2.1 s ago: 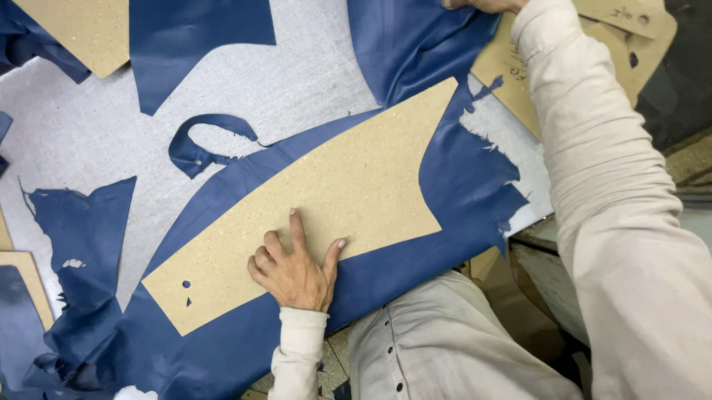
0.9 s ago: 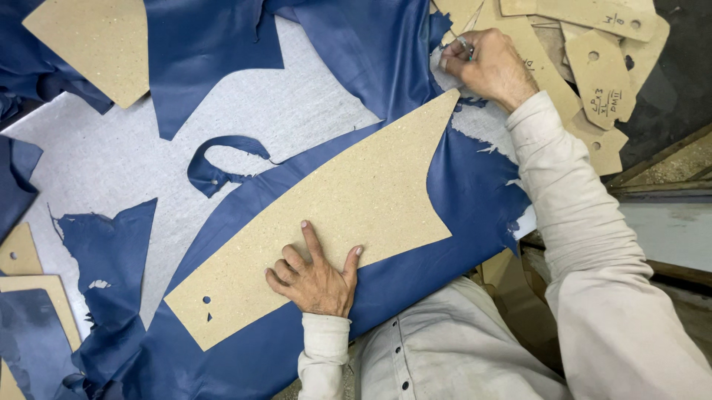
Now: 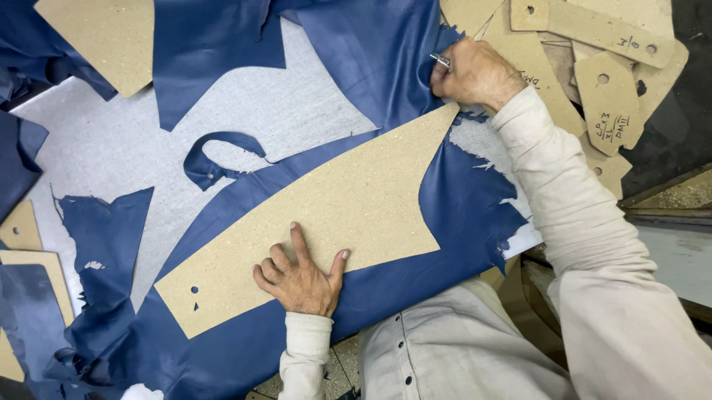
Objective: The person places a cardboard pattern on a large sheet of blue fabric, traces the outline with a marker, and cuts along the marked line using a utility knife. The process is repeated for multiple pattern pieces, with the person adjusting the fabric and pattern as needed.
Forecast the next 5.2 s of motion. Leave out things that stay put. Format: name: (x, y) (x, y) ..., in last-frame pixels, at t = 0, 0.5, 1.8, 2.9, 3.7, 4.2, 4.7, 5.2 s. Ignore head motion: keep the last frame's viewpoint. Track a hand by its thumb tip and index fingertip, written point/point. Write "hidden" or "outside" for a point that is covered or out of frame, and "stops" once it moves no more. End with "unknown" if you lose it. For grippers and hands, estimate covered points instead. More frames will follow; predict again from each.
long curved cardboard pattern: (319, 220) (315, 219) (312, 219) (318, 223) (316, 220) (320, 215) (290, 216) (248, 221)
teal-handled utility knife: (443, 61) (484, 70) (503, 188) (438, 254) (440, 250) (446, 248) (418, 180) (154, 238)
large blue leather sheet: (389, 278) (387, 277) (384, 274) (345, 290) stops
left hand: (346, 252)/(294, 227) (345, 251)/(292, 224) (342, 248)/(289, 221) (207, 316)/(161, 290) (209, 317)/(151, 284) (212, 305)/(158, 274) (216, 295)/(159, 288) (236, 265)/(165, 275)
right hand: (437, 81)/(445, 81) (457, 90)/(464, 74) (486, 188)/(503, 187) (406, 238)/(406, 215) (408, 233)/(409, 210) (417, 232)/(419, 209) (411, 198)/(402, 180) (145, 261)/(125, 261)

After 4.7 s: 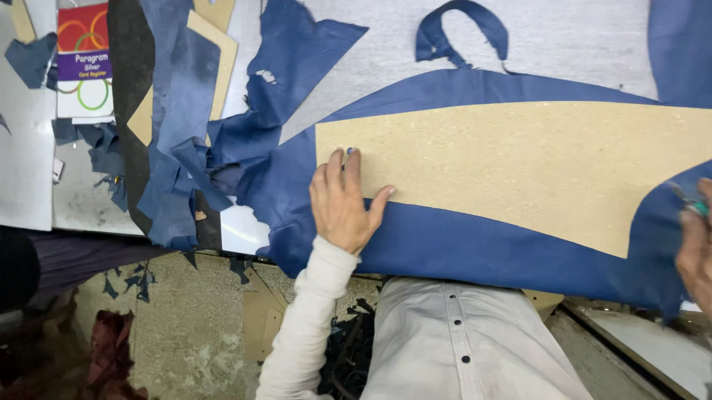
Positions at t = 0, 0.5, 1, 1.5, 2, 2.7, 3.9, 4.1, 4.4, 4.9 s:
long curved cardboard pattern: (528, 161) (480, 141) (504, 140) (452, 184) (491, 166) (508, 170) (504, 205) (499, 207) (515, 215) (526, 221)
teal-handled utility knife: (694, 206) (366, 103) (452, 100) outside outside outside (658, 221) (653, 244) (655, 293) (646, 319)
left hand: (390, 190)/(350, 152) (414, 174)/(346, 143) (405, 172)/(338, 137) (375, 204)/(318, 159) (442, 182)/(405, 136) (654, 158)/outside (606, 194)/outside (604, 193)/outside (606, 197)/outside (606, 195)/outside
right hand: (662, 219)/(666, 196) (340, 119)/(324, 108) (407, 120)/(395, 97) outside/(703, 116) outside outside (650, 213)/(670, 200) (636, 239)/(655, 223) (641, 293)/(651, 270) (636, 324)/(647, 300)

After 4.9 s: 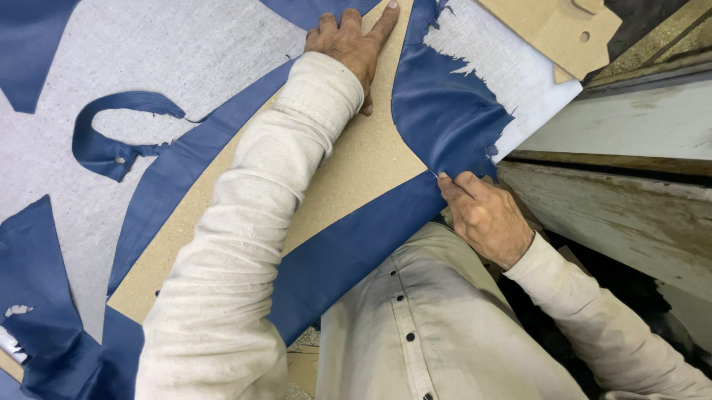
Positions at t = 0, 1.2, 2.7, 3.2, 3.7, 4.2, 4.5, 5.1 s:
long curved cardboard pattern: (328, 183) (221, 192) (268, 164) (245, 174) (224, 195) (211, 201) (219, 199) (211, 210)
teal-handled utility knife: (454, 189) (176, 323) (459, 165) (425, 184) (99, 330) (123, 315) (164, 342) (226, 316)
left hand: (363, 110)/(397, 4) (144, 262)/(165, 226) (240, 201)/(298, 179) (197, 242)/(228, 200) (139, 227)/(170, 199) (144, 248)/(173, 190) (149, 246)/(178, 183) (153, 306)/(81, 259)
right hand: (453, 198)/(443, 175) (185, 328)/(156, 326) (422, 191)/(405, 175) (423, 194)/(413, 177) (111, 339)/(98, 318) (143, 329)/(116, 311) (186, 358)/(154, 334) (208, 324)/(218, 285)

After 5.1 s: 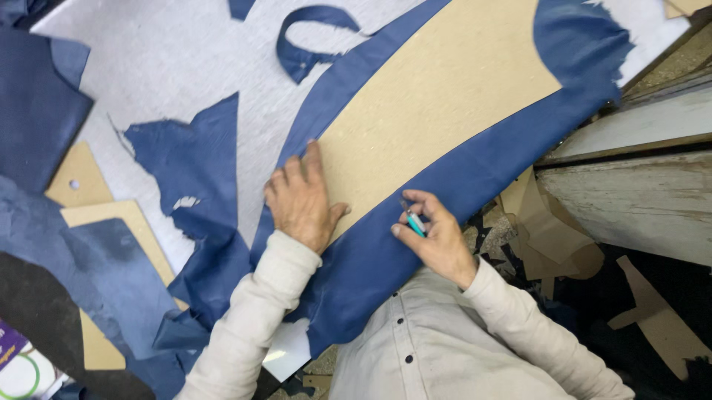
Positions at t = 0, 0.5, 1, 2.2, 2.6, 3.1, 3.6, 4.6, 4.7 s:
long curved cardboard pattern: (434, 106) (493, 148) (649, 252) hidden hidden hidden hidden hidden hidden
teal-handled utility knife: (414, 223) (541, 237) (610, 314) (577, 8) (683, 183) outside (617, 89) outside outside
blue leather panel with mottled grey-blue back: (240, 8) (240, 8) (240, 8) outside (495, 70) (482, 93) (460, 108) (477, 55) (479, 57)
left hand: (344, 208)/(309, 144) (374, 267)/(377, 263) (462, 315)/(456, 281) outside (472, 133)/(481, 76) (361, 149)/(367, 134) (370, 168)/(374, 171) (378, 112)/(338, 85) (377, 115)/(335, 93)
right hand: (397, 229)/(406, 193) (523, 229)/(514, 188) (644, 289)/(637, 291) (525, 15)/outside (665, 185)/(622, 168) (694, 110)/(682, 93) (594, 92)/(588, 83) outside outside

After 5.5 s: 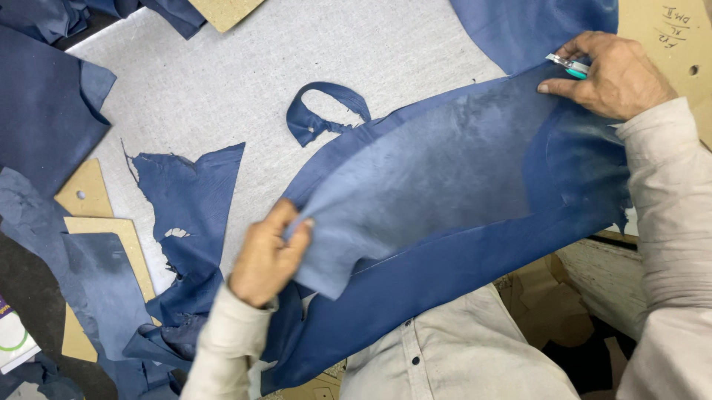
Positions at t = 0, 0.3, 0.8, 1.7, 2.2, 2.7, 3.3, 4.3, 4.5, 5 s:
teal-handled utility knife: (571, 67) (555, 87) (572, 73) (484, 114) (488, 105) (463, 116) (432, 130) (537, 150) (587, 205) (468, 193)
blue leather panel with mottled grey-blue back: (428, 178) (400, 197) (428, 198) (416, 195) (415, 194) (407, 159) (308, 218) (344, 216) (381, 209) (315, 237)
smooth blue leather panel: (532, 310) (532, 310) (532, 310) (532, 310) (296, 186) (306, 162) (174, 271) (282, 242) (267, 302) hidden
long tapered blue leather strip: (339, 148) (339, 148) (339, 148) (281, 116) (272, 93) stops
left hand: (303, 221)/(291, 227) (289, 245)/(274, 218) (310, 251)/(271, 222) (225, 150)/(188, 137) (301, 232)/(286, 229) (324, 235)/(291, 206) (160, 235)/(146, 223) (247, 278)/(251, 229) (307, 224)/(263, 214) (271, 278)/(252, 278)
right hand: (544, 91)/(566, 63) (544, 98)/(557, 87) (557, 84)/(577, 69) (466, 133)/(470, 91) (474, 122)/(479, 96) (470, 102)/(475, 73) (425, 157)/(426, 121) (502, 152)/(519, 125) (542, 194)/(555, 178) (440, 194)/(443, 186)

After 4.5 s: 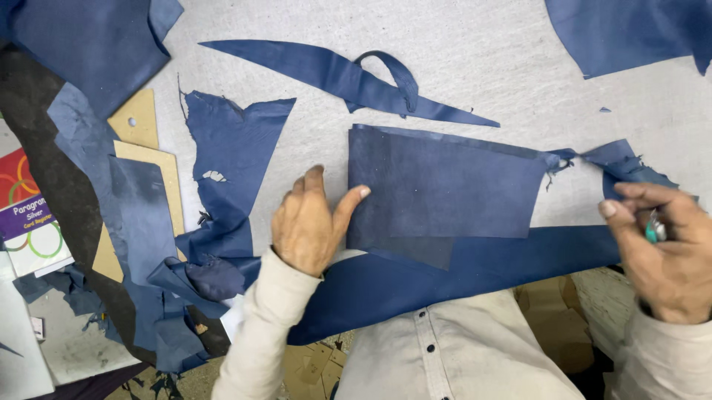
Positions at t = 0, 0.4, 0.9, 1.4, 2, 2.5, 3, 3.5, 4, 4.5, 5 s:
teal-handled utility knife: (654, 228) (520, 198) (440, 208) (379, 179) outside outside outside (371, 62) (413, 133) (428, 134) (431, 133)
blue leather panel with mottled grey-blue back: (439, 191) (382, 197) (84, 242) (28, 99) outside outside outside outside (204, 87) (145, 60) outside
smooth blue leather panel: (439, 187) (382, 197) (123, 227) (55, 103) (5, 10) outside outside outside (209, 88) (155, 64) outside
stack of folded blue leather panels: (95, 47) (95, 47) (95, 47) (95, 47) outside outside outside outside (220, 96) (174, 67) outside
left hand: (364, 190)/(323, 172) (329, 229)/(310, 226) outside/(11, 206) unknown
right hand: (606, 209)/(623, 196) (491, 194)/(495, 187) (408, 227)/(410, 184) (358, 185)/(356, 160) outside outside outside (353, 60)/(352, 16) (405, 137)/(407, 107) (410, 136)/(417, 117) (410, 131)/(418, 120)

